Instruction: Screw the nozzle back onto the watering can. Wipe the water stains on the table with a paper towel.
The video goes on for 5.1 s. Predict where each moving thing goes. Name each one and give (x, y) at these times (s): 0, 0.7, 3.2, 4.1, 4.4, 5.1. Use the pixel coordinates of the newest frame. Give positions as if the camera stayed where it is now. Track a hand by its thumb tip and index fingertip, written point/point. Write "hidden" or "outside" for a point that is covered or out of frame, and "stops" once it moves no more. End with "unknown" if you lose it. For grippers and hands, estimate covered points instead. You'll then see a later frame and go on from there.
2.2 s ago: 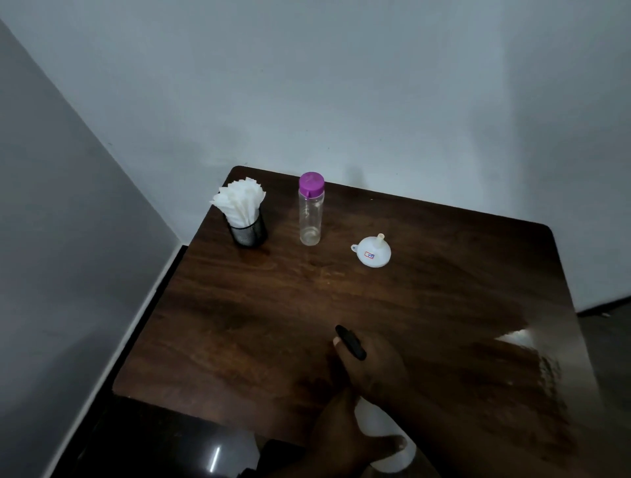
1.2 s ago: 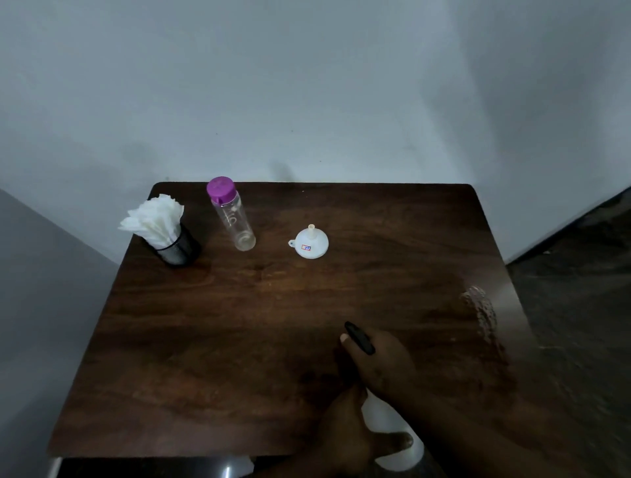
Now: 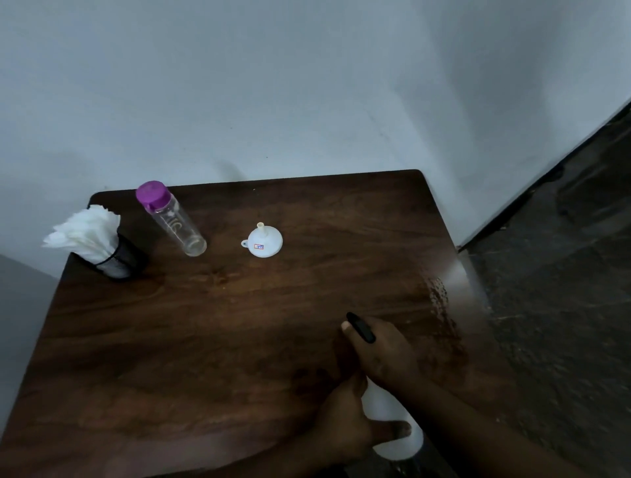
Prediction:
white spray bottle with black nozzle: (388, 412) (314, 405) (329, 257) (327, 221) stops
left hand: (414, 423)/(383, 355) (323, 417)/(300, 358) (337, 285)/(320, 245) (337, 232)/(313, 209) (338, 228)/(310, 212) (249, 258)/(250, 250)
right hand: (345, 320)/(351, 341) (253, 329)/(263, 337) (332, 230)/(335, 223) (334, 229)/(338, 209) (332, 227)/(338, 209) (250, 259)/(250, 261)

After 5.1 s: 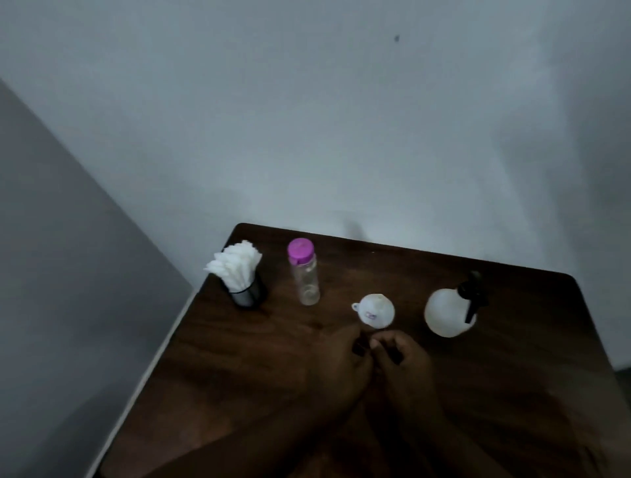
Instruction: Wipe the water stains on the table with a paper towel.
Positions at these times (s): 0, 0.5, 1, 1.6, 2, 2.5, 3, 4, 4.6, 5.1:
folded white paper towel: hidden hidden hidden hidden hidden (221, 283) (208, 280) (256, 318) (267, 315) (312, 317)
left hand: (376, 344)/(379, 334) (234, 309)/(232, 306) (217, 287)/(216, 286) (216, 283)/(216, 281) (218, 283)/(222, 285) (217, 291)/(219, 290) (213, 299)/(205, 280) (241, 330)/(237, 312) (261, 349)/(258, 327) (307, 357)/(303, 331)
right hand: (373, 341)/(371, 342) (235, 305)/(236, 304) (222, 281)/(222, 273) (220, 275)/(220, 278) (224, 277)/(223, 280) (220, 296)/(218, 282) (213, 282)/(208, 270) (277, 319)/(278, 308) (269, 346)/(275, 341) (312, 346)/(313, 322)

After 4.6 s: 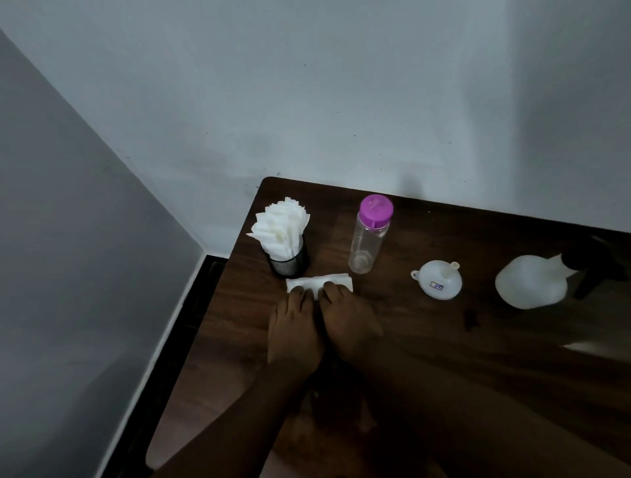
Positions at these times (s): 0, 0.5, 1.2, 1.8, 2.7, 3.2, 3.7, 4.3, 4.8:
folded white paper towel: (319, 285) (371, 287) (431, 300) (500, 316) (545, 340) (461, 323) (387, 303) (311, 295) (310, 307)
left hand: (319, 324)/(309, 298) (371, 333)/(362, 303) (443, 351)/(424, 312) (511, 372)/(499, 318) (536, 380)/(540, 337) (448, 360)/(454, 317) (375, 341)/(378, 300) (301, 334)/(298, 303) (326, 352)/(310, 310)
right hand: (324, 320)/(327, 313) (373, 319)/(370, 292) (434, 350)/(437, 324) (494, 363)/(497, 337) (530, 384)/(532, 351) (450, 377)/(457, 350) (382, 342)/(388, 317) (312, 328)/(312, 305) (324, 345)/(320, 325)

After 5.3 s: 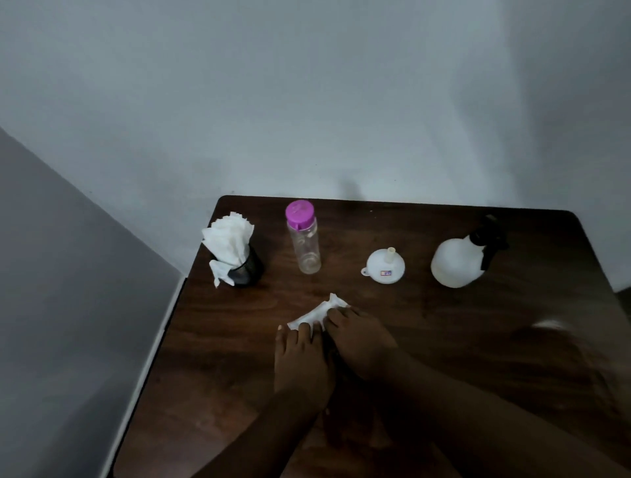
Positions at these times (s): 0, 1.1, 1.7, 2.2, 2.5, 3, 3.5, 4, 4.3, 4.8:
folded white paper towel: (317, 312) (484, 312) (503, 335) (431, 334) (377, 325) (297, 309) (261, 314) (276, 325) (310, 331) (384, 332)
left hand: (340, 353)/(325, 323) (505, 403)/(477, 352) (521, 388)/(501, 342) (424, 378)/(423, 337) (367, 367)/(372, 329) (286, 350)/(291, 315) (263, 364)/(253, 328) (303, 375)/(283, 345) (343, 381)/(320, 351) (429, 384)/(404, 356)
right hand: (334, 350)/(332, 329) (492, 339)/(495, 334) (512, 387)/(513, 363) (430, 374)/(429, 347) (369, 370)/(373, 337) (296, 351)/(297, 318) (272, 355)/(265, 321) (297, 342)/(291, 329) (333, 344)/(322, 331) (402, 374)/(397, 354)

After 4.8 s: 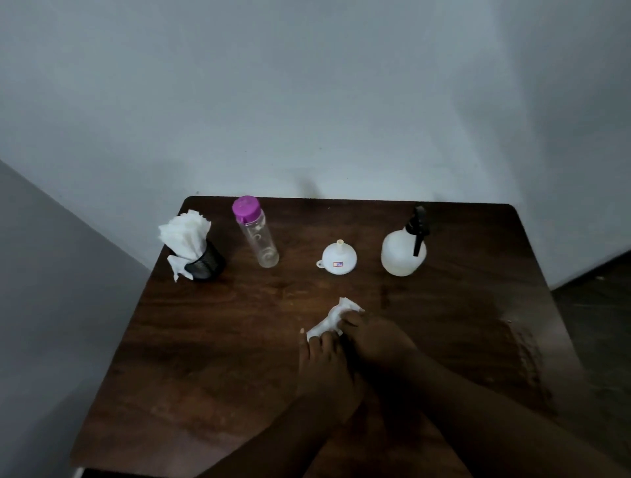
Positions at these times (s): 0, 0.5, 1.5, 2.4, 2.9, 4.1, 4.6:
folded white paper towel: (333, 318) (407, 315) (438, 344) (287, 332) (219, 326) (325, 347) (406, 345)
left hand: (365, 361)/(348, 338) (447, 381)/(423, 352) (427, 388)/(432, 345) (271, 376)/(283, 334) (206, 372)/(211, 331) (364, 414)/(342, 383) (447, 413)/(420, 382)
right hand: (351, 357)/(349, 340) (421, 342)/(419, 340) (427, 383)/(431, 357) (269, 370)/(279, 348) (215, 368)/(221, 342) (339, 361)/(335, 349) (423, 355)/(411, 341)

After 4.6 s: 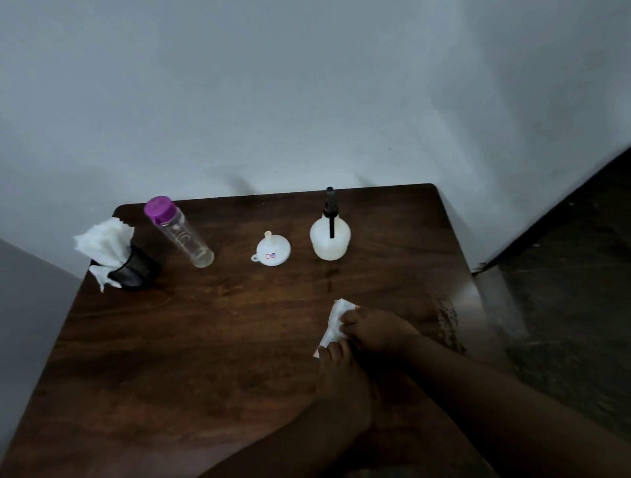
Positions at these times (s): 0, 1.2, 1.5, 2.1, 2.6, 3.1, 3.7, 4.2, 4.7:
folded white paper towel: (336, 323) (402, 336) (370, 346) (265, 349) (178, 347) (135, 370) (194, 373) (277, 359) (350, 344)
left hand: (372, 380)/(351, 356) (395, 394)/(396, 341) (353, 397)/(365, 349) (240, 382)/(259, 353) (154, 399)/(172, 354) (132, 426)/(136, 406) (225, 437)/(218, 414) (314, 426)/(291, 402) (394, 414)/(364, 365)
right hand: (351, 330)/(342, 319) (403, 368)/(404, 352) (361, 381)/(362, 353) (250, 393)/(259, 361) (170, 393)/(182, 359) (142, 407)/(147, 380) (208, 384)/(204, 372) (291, 378)/(285, 368) (365, 361)/(356, 352)

